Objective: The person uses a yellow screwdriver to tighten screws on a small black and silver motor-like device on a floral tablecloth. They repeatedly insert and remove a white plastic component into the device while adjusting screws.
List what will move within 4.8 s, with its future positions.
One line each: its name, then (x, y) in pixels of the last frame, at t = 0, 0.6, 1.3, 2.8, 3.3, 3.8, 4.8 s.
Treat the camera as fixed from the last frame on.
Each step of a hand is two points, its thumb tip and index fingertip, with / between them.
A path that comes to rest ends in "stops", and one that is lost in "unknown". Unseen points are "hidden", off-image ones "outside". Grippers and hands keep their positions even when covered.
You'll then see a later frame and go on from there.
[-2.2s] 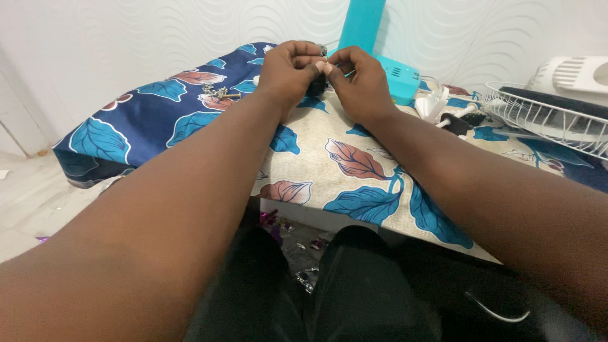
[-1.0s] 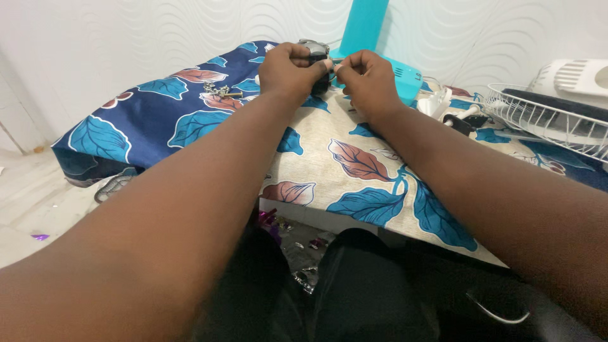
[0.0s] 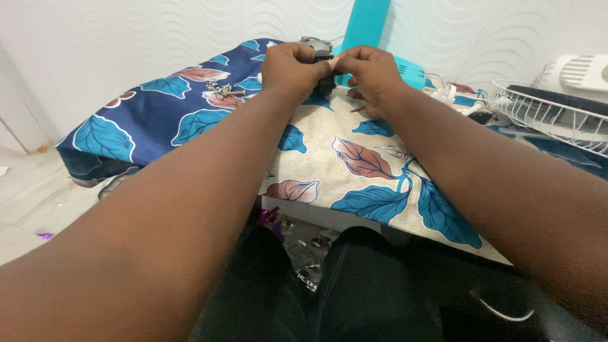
left hand: (332, 65)/(315, 64) (334, 63)/(318, 56) (337, 68)/(317, 58) (338, 76)/(314, 71) (341, 81)/(324, 83) (335, 75)/(325, 79) (333, 73)/(325, 78)

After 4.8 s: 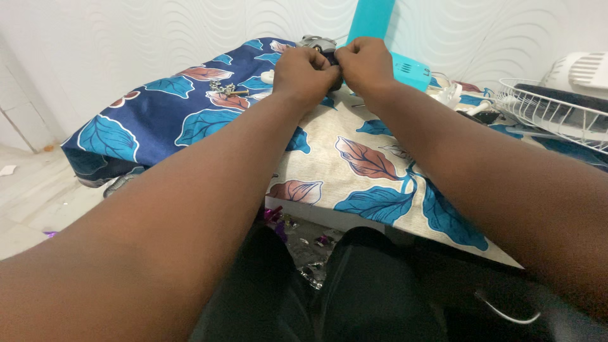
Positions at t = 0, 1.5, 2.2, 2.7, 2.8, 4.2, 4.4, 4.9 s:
yellow screwdriver: (362, 105) (371, 62) (364, 63) (363, 68) (361, 67) (362, 66) (363, 64) (357, 64)
left hand: (336, 71)/(328, 77) (333, 72)/(322, 81) (334, 70)/(325, 74) (336, 76)/(322, 84) (336, 75)/(320, 85) (334, 83)/(324, 79) stops
right hand: (340, 53)/(341, 61) (369, 69)/(375, 57) (358, 67)/(367, 55) (357, 73)/(370, 63) (357, 72)/(368, 59) (363, 77)/(375, 60) (358, 71)/(372, 62) (367, 66)/(380, 77)

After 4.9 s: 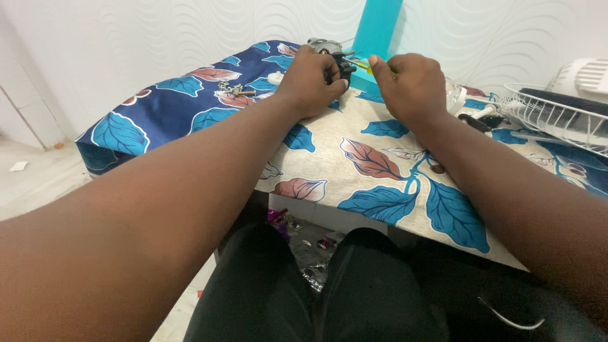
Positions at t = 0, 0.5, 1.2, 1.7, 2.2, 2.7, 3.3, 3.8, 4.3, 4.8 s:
yellow screwdriver: (366, 66) (373, 66) (371, 62) (371, 62) (373, 64) (374, 65) (371, 69) (373, 67) (370, 68) (355, 75)
left hand: (343, 87)/(333, 84) (344, 87)/(333, 83) (337, 88)/(332, 85) (343, 90)/(326, 60) (334, 89)/(323, 62) (333, 74)/(321, 65) (330, 77)/(323, 65) (330, 75)/(323, 64) (325, 71)/(320, 59) (264, 49)/(260, 46)
right hand: (375, 68)/(388, 80) (372, 75)/(390, 62) (372, 64)/(388, 68) (373, 61)/(391, 63) (374, 70)/(390, 58) (367, 64)/(385, 66) (367, 75)/(383, 64) (368, 70)/(382, 63) (366, 67)/(381, 71) (355, 78)/(368, 78)

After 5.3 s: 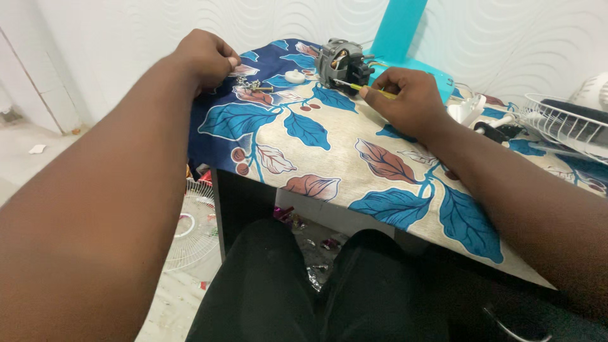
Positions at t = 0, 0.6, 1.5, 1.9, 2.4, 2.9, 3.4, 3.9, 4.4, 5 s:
small metal screw: hidden hidden hidden hidden hidden hidden hidden hidden (257, 79) (280, 39)
left hand: (239, 60)/(238, 60) (239, 72)/(237, 71) (238, 79)/(244, 76) (246, 82)/(253, 75) (246, 76)/(255, 78) (250, 84)/(251, 80) (250, 91)/(254, 80) (253, 87)/(250, 80) (254, 83)/(251, 79) (278, 40)/(270, 40)

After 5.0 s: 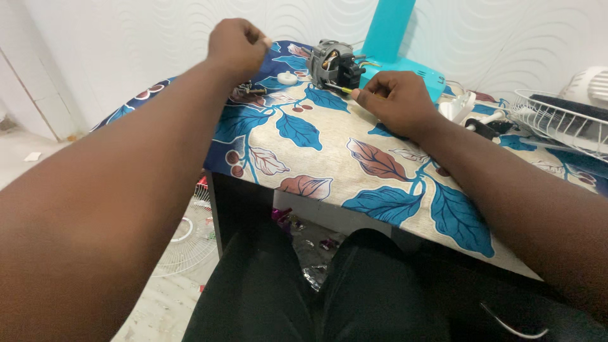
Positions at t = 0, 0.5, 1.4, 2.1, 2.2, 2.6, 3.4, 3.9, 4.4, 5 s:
yellow screwdriver: (349, 91) (351, 100) (357, 111) (357, 111) (357, 111) (357, 111) (357, 111) (357, 111) (382, 74) (382, 72)
black and silver fan motor: (335, 66) (335, 66) (335, 66) (354, 69) stops
small metal screw: (271, 43) (357, 57) (351, 60) (355, 58) (354, 59) stops
left hand: (269, 43)/(261, 44) (355, 58)/(353, 53) (349, 59)/(337, 47) (341, 52)/(338, 55) (340, 60)/(340, 61) (343, 65)/(344, 67) (350, 71)/(341, 61) (350, 70)/(337, 63) (339, 64)/(340, 62) (341, 67)/(344, 62)
right hand: (355, 98)/(367, 101) (354, 109)/(365, 107) (352, 64)/(356, 63) (355, 58)/(358, 62) (356, 61)/(358, 65) (349, 61)/(352, 66) (352, 58)/(357, 71) (361, 103)/(367, 98) (385, 82)/(390, 75) (382, 81)/(390, 72)

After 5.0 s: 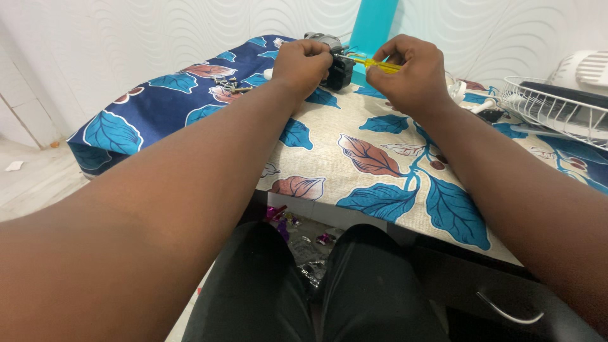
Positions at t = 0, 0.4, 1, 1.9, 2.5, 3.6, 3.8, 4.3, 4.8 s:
right hand: (370, 72)/(377, 62) (369, 71)/(377, 57) (369, 68)/(375, 58) (365, 64)/(378, 53) (363, 62)/(374, 48) (368, 60)/(383, 70) (363, 74)/(378, 58) (365, 67)/(379, 59) (361, 64)/(378, 55)

